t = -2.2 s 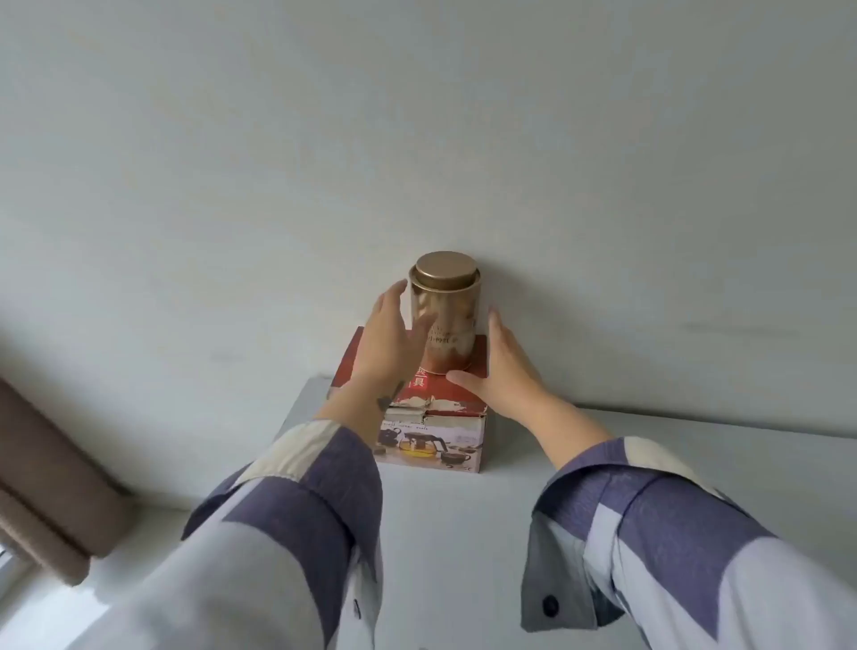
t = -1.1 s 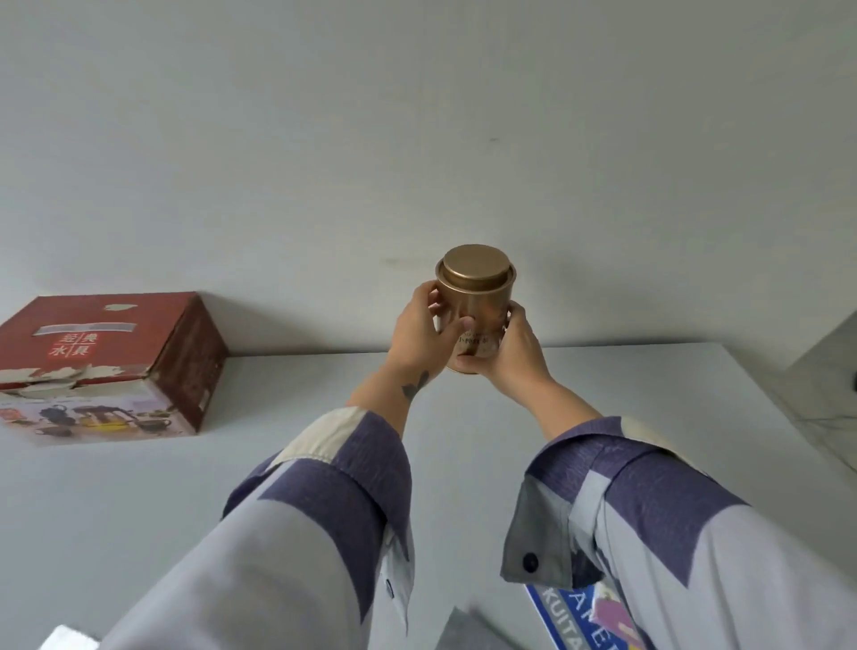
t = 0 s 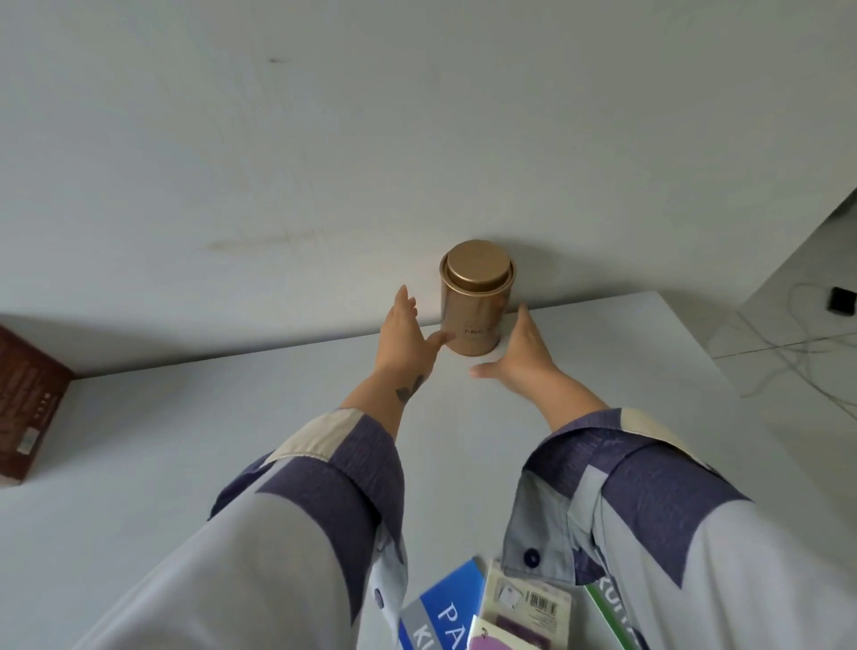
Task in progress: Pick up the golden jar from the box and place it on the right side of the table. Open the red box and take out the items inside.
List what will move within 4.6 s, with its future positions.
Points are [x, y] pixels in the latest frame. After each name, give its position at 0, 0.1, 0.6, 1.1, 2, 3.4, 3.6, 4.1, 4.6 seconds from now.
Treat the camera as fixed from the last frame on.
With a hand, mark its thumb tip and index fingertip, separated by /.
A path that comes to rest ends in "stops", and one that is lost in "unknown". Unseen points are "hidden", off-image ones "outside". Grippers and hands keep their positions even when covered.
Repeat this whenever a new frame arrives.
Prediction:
red cardboard box: [27, 402] [27, 402] [27, 402] [27, 402] outside outside outside outside outside
left hand: [450, 332]/[400, 285] [423, 334]/[378, 288] outside outside outside outside outside outside outside
right hand: [467, 373]/[523, 307] [460, 386]/[512, 320] [105, 486]/[160, 411] outside outside outside outside outside outside

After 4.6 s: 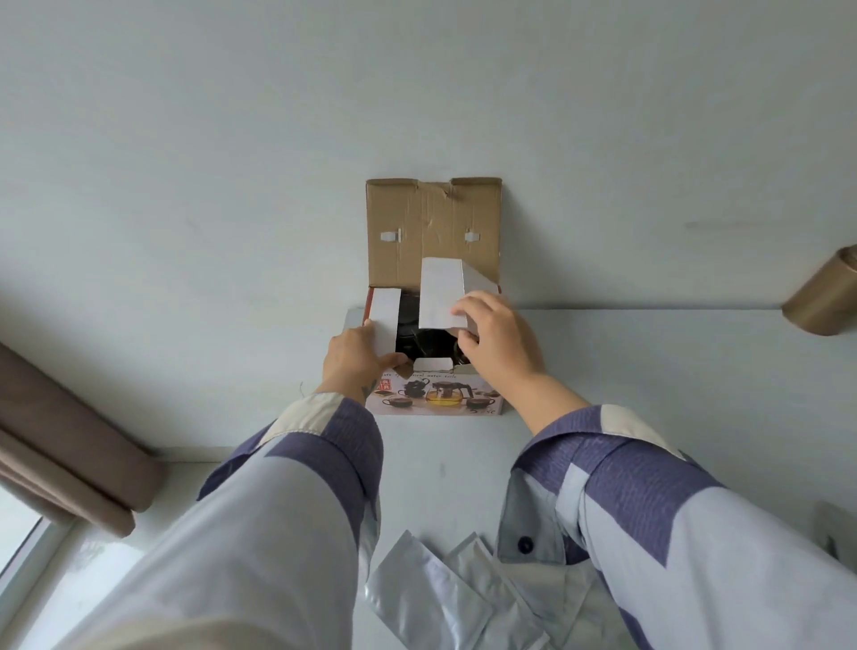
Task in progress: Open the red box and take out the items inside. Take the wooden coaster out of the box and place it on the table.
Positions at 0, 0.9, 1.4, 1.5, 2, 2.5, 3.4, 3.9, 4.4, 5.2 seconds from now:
round wooden coaster stack: hidden [469, 312] [469, 312] [469, 312] [466, 312] [461, 309] [717, 331] [731, 322] [717, 314] [720, 315]
left hand: [406, 355]/[371, 336] [396, 336]/[373, 327] [340, 346]/[349, 335] [369, 338]/[362, 340] [431, 377]/[357, 319] [422, 377]/[355, 319] [655, 386]/[640, 346] [709, 399]/[664, 340] [703, 399]/[664, 342] [596, 327]/[595, 316]
right hand: [469, 324]/[456, 309] [523, 354]/[521, 368] [516, 342]/[516, 320] [516, 340]/[515, 322] [477, 311]/[486, 291] [440, 331]/[460, 302] [706, 348]/[718, 318] [719, 335]/[734, 313] [700, 330]/[708, 308] [660, 332]/[645, 312]

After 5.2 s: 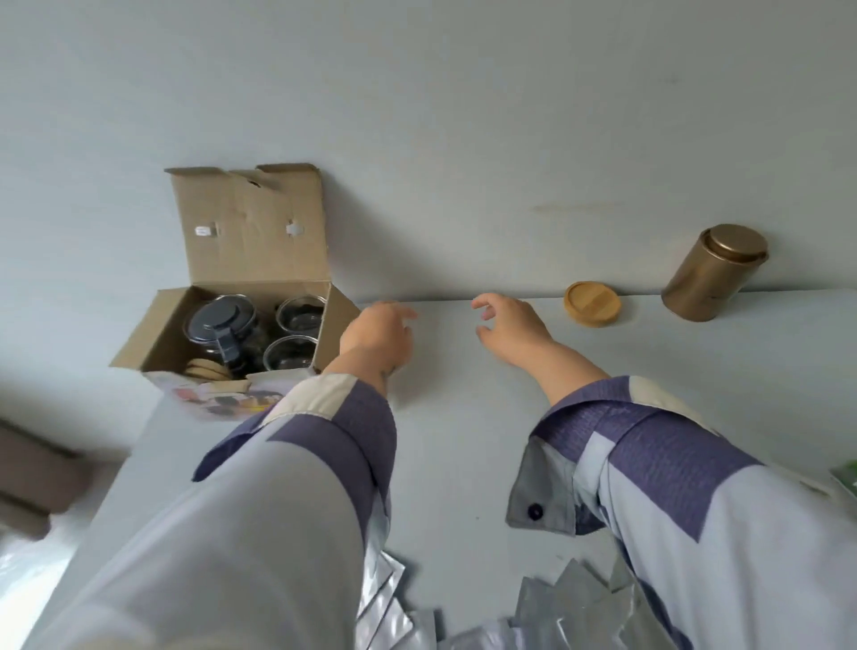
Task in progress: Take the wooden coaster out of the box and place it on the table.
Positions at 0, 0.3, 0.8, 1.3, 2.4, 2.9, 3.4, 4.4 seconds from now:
red cardboard box: [246, 348] [246, 348] [274, 346] [277, 344] [247, 348] stops
round wooden coaster stack: [208, 370] [208, 370] [208, 370] [189, 364] [433, 343] [522, 320] [510, 304] [511, 304]
left hand: [405, 323]/[415, 310] [203, 342]/[212, 303] [149, 352]/[158, 357] [148, 358]/[158, 350] [399, 325]/[408, 313] [464, 386]/[446, 329] [454, 402]/[439, 337] [452, 402]/[435, 337]
right hand: [481, 325]/[474, 303] [312, 332]/[300, 321] [191, 354]/[191, 341] [207, 353]/[211, 345] [391, 322]/[407, 337] [502, 338]/[529, 307] [490, 317]/[515, 295] [509, 338]/[541, 300]

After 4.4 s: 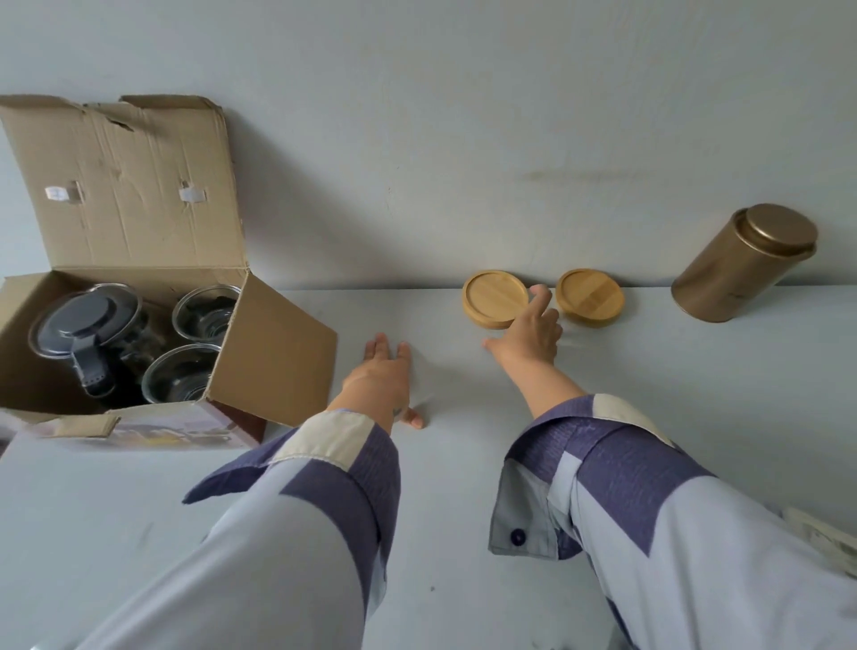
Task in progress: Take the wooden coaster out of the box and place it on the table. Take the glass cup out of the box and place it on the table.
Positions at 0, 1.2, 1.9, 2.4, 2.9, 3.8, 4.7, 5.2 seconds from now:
glass cup with black handle: [181, 375] [172, 374] [171, 292] [391, 361] [521, 435] [525, 427] stops
left hand: [416, 423]/[399, 337] [91, 380]/[47, 317] [94, 385]/[56, 319] [223, 373]/[241, 302] [432, 526]/[399, 423] [357, 414]/[370, 363] [56, 372]/[34, 317] [48, 367]/[27, 313]
right hand: [490, 342]/[532, 294] [133, 389]/[204, 350] [110, 316]/[218, 259] [342, 374]/[426, 326] [486, 448]/[541, 408] [478, 396]/[506, 369] [167, 380]/[202, 365] [164, 377]/[197, 361]

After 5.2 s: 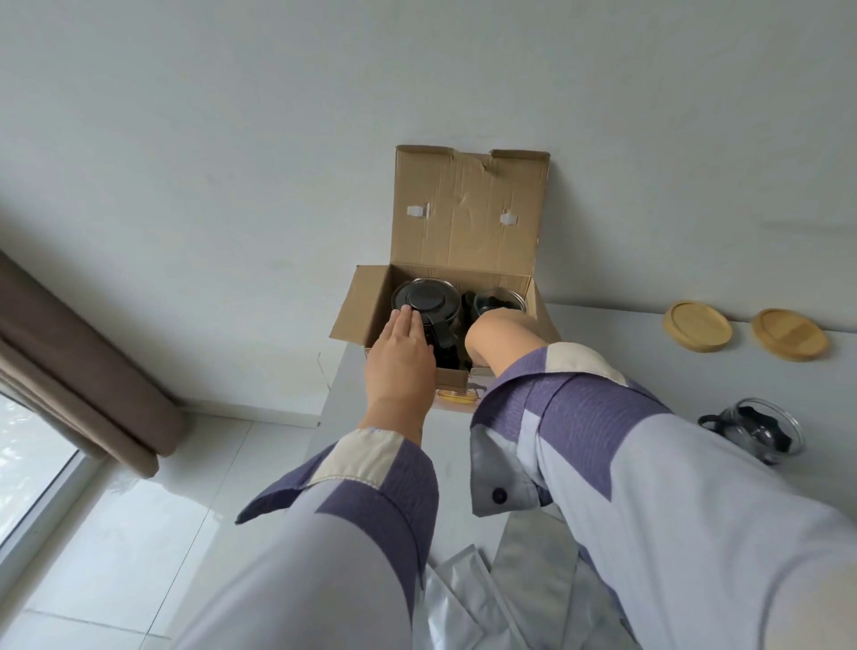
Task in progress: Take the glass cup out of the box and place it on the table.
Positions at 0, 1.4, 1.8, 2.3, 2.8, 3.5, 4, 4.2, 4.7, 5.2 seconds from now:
glass cup with black handle: hidden [590, 330] [758, 442] [798, 510] [783, 505] hidden hidden hidden hidden hidden
glass cup with black handle: [497, 304] [497, 304] [497, 304] [497, 304] [497, 304] [497, 304] [497, 304] [490, 312] [512, 276] [593, 282]
left hand: [427, 331]/[411, 293] [424, 337]/[413, 298] [618, 420]/[617, 377] [695, 574]/[645, 462] [689, 576]/[646, 466] [569, 356]/[577, 321] [451, 325]/[436, 295] [446, 324]/[432, 293] [450, 325]/[433, 292] [478, 310]/[459, 275]
right hand: [488, 350]/[495, 343] [565, 328]/[608, 305] [735, 444]/[784, 450] [780, 529]/[814, 497] [768, 539]/[798, 495] [652, 368]/[666, 322] [480, 325]/[519, 297] [472, 329]/[517, 293] [487, 295]/[529, 244] [566, 303]/[602, 264]

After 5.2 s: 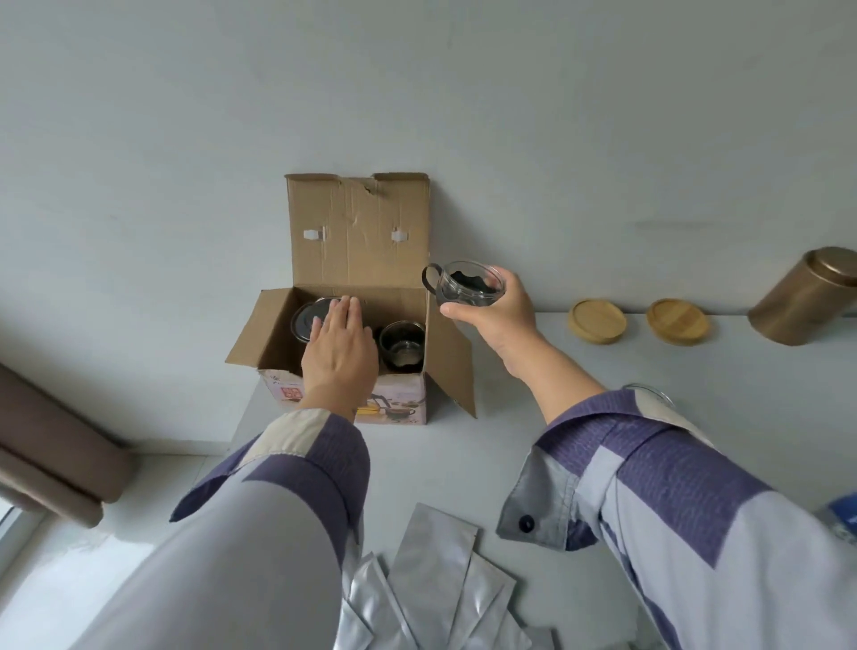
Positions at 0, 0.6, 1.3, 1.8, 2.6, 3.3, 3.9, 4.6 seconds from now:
glass cup with black handle: [469, 288] [695, 358] [721, 417] stops
glass cup with black handle: [403, 346] [403, 346] [403, 346] [403, 346] [403, 346] [393, 345] [384, 299] [494, 298]
left hand: [366, 323]/[351, 292] [604, 490]/[570, 401] [613, 512]/[567, 412] [609, 516]/[566, 416] [340, 335]/[334, 310] [332, 342]/[325, 317] [330, 343]/[323, 316] [409, 331]/[400, 298]
right hand: [442, 309]/[477, 271] [683, 390]/[700, 331] [721, 453]/[729, 389] [775, 441]/[775, 389] [400, 336]/[387, 308] [396, 320]/[408, 307] [358, 314]/[403, 278] [488, 280]/[473, 277]

